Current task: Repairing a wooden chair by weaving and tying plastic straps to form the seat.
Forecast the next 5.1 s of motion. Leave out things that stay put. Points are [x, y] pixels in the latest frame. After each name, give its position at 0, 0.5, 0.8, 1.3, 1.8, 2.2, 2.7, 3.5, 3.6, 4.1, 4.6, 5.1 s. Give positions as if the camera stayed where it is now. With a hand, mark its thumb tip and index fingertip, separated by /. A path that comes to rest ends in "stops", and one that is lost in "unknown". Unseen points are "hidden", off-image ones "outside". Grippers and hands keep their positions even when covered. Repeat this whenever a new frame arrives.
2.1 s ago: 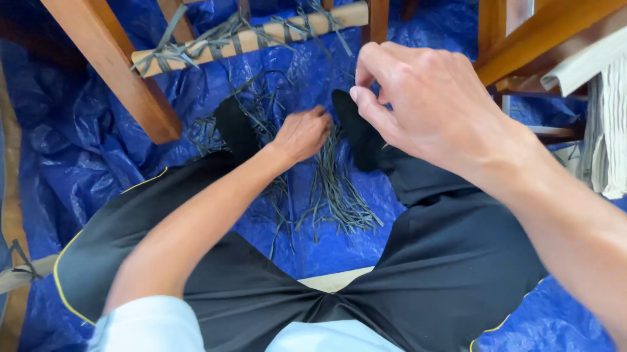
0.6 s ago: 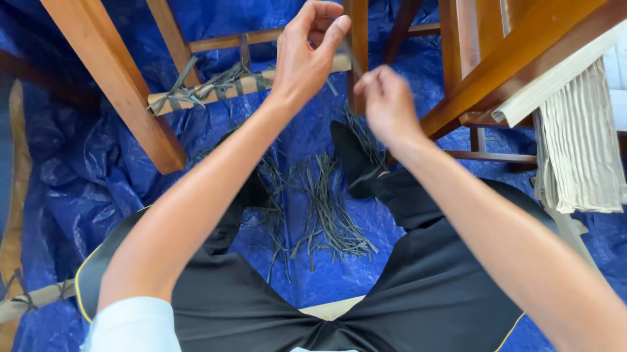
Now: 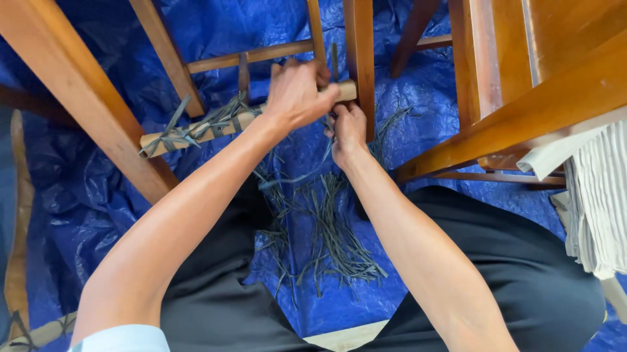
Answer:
gray plastic strap: [329, 137] [334, 93] [343, 67] [335, 47] [337, 89] [336, 89] [336, 91] [326, 74] [328, 73] [331, 86] [335, 70] [327, 70]
left hand: [334, 90]/[326, 79] [341, 52]/[332, 55] [343, 70]/[335, 67] [341, 79]/[343, 67] [333, 71]/[324, 61] [337, 57]/[324, 59] [336, 54]/[325, 51] [324, 63]/[321, 57] [326, 61]/[320, 56] [311, 30]/[305, 29] [330, 51]/[329, 45] [318, 51]/[327, 48]
right hand: [333, 105]/[330, 101] [339, 107]/[331, 117] [352, 67]/[346, 85] outside/[329, 1] [331, 110]/[331, 99] [333, 109]/[323, 114] [346, 116]/[346, 130] [333, 69]/[328, 65] [331, 73]/[330, 70] [339, 80]/[344, 78] [335, 65]/[335, 70] [330, 64]/[330, 77]

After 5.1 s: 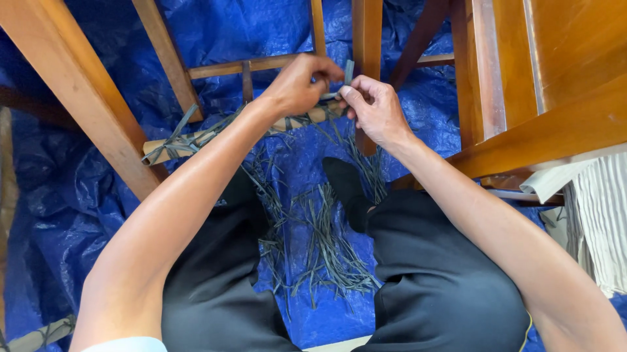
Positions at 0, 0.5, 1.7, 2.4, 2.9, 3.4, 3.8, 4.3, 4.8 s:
gray plastic strap: [340, 93] [345, 100] [335, 97] [345, 92] [342, 99] [345, 97] [340, 102] [341, 101] [339, 106]
left hand: [332, 74]/[340, 71] [344, 86]/[333, 100] [335, 68]/[333, 66] [349, 129]/[327, 109] [336, 116]/[332, 116] [340, 112]/[336, 105] [338, 106]/[331, 102] [334, 74]/[330, 80] [331, 109]/[337, 100]
right hand: [343, 88]/[342, 99] [351, 102]/[351, 92] [339, 109]/[348, 111] [344, 93]/[347, 97] [343, 93]/[348, 91] [344, 94]/[345, 97] [341, 102]/[337, 101] [342, 102]/[343, 108] [343, 98]/[347, 112]

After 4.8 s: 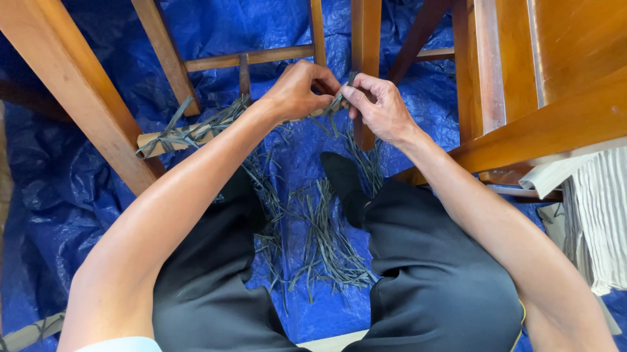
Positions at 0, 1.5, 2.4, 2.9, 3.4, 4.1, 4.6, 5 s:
gray plastic strap: [339, 98] [345, 99] [344, 100] [341, 102] [324, 125] stops
left hand: [332, 101]/[338, 92] [337, 89]/[332, 86] [335, 85]/[330, 82] [334, 85]/[334, 76] [261, 182]/[252, 161] [152, 346]/[153, 320] [236, 212]/[235, 205] [250, 184]/[250, 185]
right hand: [343, 89]/[347, 103] [349, 101]/[353, 95] [349, 116]/[356, 110] [344, 117]/[351, 107] [313, 161]/[328, 152] [279, 156]/[283, 144] [292, 152]/[296, 153] [266, 189]/[267, 185]

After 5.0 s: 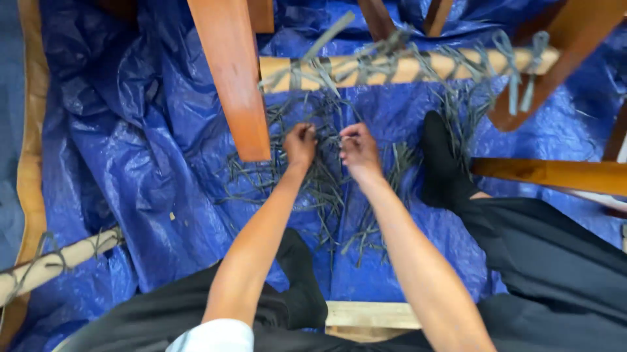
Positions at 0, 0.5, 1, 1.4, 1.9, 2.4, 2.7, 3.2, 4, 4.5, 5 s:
gray plastic strap: [345, 140] [337, 163] [366, 191] [415, 200] [500, 232] [515, 207] [515, 203] [512, 241] [397, 180] [403, 168] [396, 163]
gray plastic strap: hidden hidden hidden hidden hidden hidden hidden hidden [341, 177] [375, 178] [388, 161]
tangled pile of gray straps: [292, 166] [292, 166] [292, 166] [292, 166] [292, 166] [285, 152] [284, 151] [271, 162] stops
bundle of straight gray straps: [392, 200] [392, 200] [392, 200] [392, 200] [392, 200] [392, 200] [392, 200] [408, 195] stops
left hand: [312, 128]/[310, 129] [294, 176]/[305, 174] [349, 236]/[351, 238] [359, 230]/[362, 225] [335, 163]/[349, 134] [274, 151]/[268, 144] [307, 177]/[299, 150] [412, 229]/[397, 195] [343, 181]/[349, 170] [358, 185]/[366, 179] [321, 115]/[312, 99]
right hand: [342, 138]/[344, 133] [340, 157]/[335, 148] [371, 161]/[363, 165] [468, 166]/[443, 173] [535, 209]/[516, 217] [523, 207]/[507, 213] [522, 206]/[506, 210] [553, 203]/[532, 212] [391, 181]/[385, 182] [396, 167]/[385, 173] [393, 163]/[379, 174]

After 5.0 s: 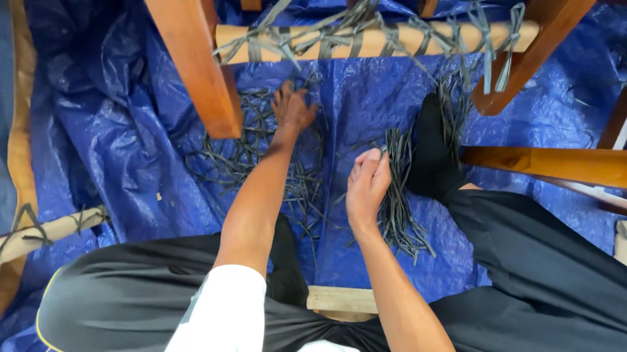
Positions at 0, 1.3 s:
gray plastic strap: [378, 152] [331, 204]
gray plastic strap: [370, 149] [306, 198]
left hand: [314, 105]/[306, 89] [302, 206]/[297, 195]
right hand: [375, 151]/[360, 162] [313, 193]/[309, 194]

